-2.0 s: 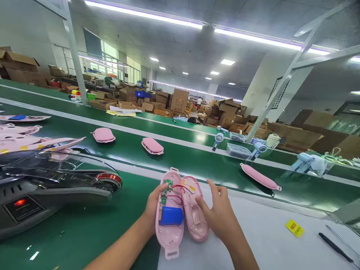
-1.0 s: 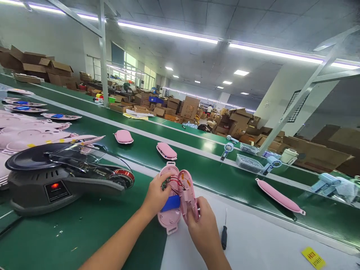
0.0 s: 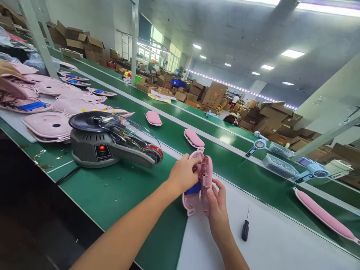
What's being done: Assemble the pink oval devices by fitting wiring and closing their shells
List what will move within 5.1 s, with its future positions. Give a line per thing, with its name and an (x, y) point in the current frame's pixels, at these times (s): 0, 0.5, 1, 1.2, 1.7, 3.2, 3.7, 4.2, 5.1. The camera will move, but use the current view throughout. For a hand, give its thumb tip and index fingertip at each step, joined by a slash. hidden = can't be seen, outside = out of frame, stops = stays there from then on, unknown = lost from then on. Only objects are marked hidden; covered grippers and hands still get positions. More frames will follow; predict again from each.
pink oval device with two-part shell: (197, 182) (198, 184) (202, 184) (202, 185) (203, 185) (229, 205) (252, 225) (226, 228) (215, 191)
left hand: (195, 171)/(203, 165) (196, 171)/(202, 168) (199, 173)/(204, 156) (208, 172)/(207, 156) (206, 166)/(212, 157) (228, 194)/(234, 199) (246, 202)/(274, 215) (249, 223)/(238, 196) (202, 183)/(205, 185)

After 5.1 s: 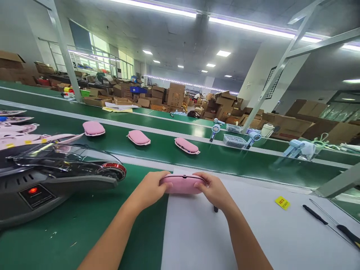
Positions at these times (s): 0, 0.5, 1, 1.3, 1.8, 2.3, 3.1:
left hand: (169, 182)/(174, 182) (170, 179)/(176, 175) (178, 183)/(184, 188) (172, 178)/(179, 181) (173, 175)/(175, 175) (169, 175)/(174, 171) (178, 180)/(183, 185)
right hand: (197, 183)/(191, 176) (192, 180)/(186, 173) (186, 182)/(178, 180) (190, 177)/(185, 168) (191, 178)/(187, 174) (192, 177)/(187, 174) (187, 181)/(180, 178)

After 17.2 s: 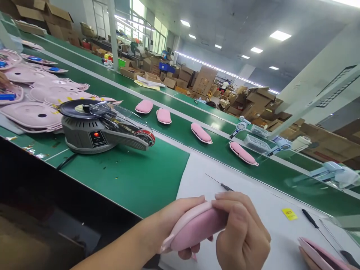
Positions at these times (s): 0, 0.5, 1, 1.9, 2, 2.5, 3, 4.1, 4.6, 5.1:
pink oval device with two-part shell: (197, 226) (194, 222) (198, 218) (197, 207) (195, 206) (190, 200) (199, 203) (202, 207) (204, 212) (203, 213)
left hand: (200, 193)/(213, 232) (189, 197)/(196, 209) (177, 210)/(180, 201) (185, 200)/(190, 190) (184, 199)/(188, 189) (183, 193)/(189, 194) (186, 190)/(188, 186) (184, 188)/(187, 185) (190, 208)/(189, 195) (190, 209)/(194, 205)
right hand: (237, 208)/(216, 209) (227, 230)/(224, 217) (217, 230)/(218, 219) (208, 210)/(206, 199) (202, 208)/(203, 195) (196, 200)/(189, 193) (218, 207)/(222, 199) (219, 224)/(222, 213) unknown

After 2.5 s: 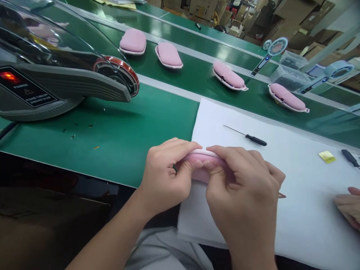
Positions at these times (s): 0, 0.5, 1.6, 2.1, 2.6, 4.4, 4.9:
pink oval device with two-part shell: (211, 165) (222, 165) (228, 170) (236, 180) (233, 181) (214, 177) (229, 189)
small black screwdriver: (251, 138) (251, 138) (251, 138) (251, 138) (251, 138) hidden (286, 192)
left hand: (197, 156)/(208, 156) (201, 150)/(202, 145) (198, 149)/(202, 144) (212, 175)/(208, 159) (211, 177)/(218, 171) (191, 158)/(183, 150) (219, 163)/(209, 148)
right hand: (220, 163)/(206, 155) (252, 167)/(254, 155) (253, 186)/(252, 170) unknown

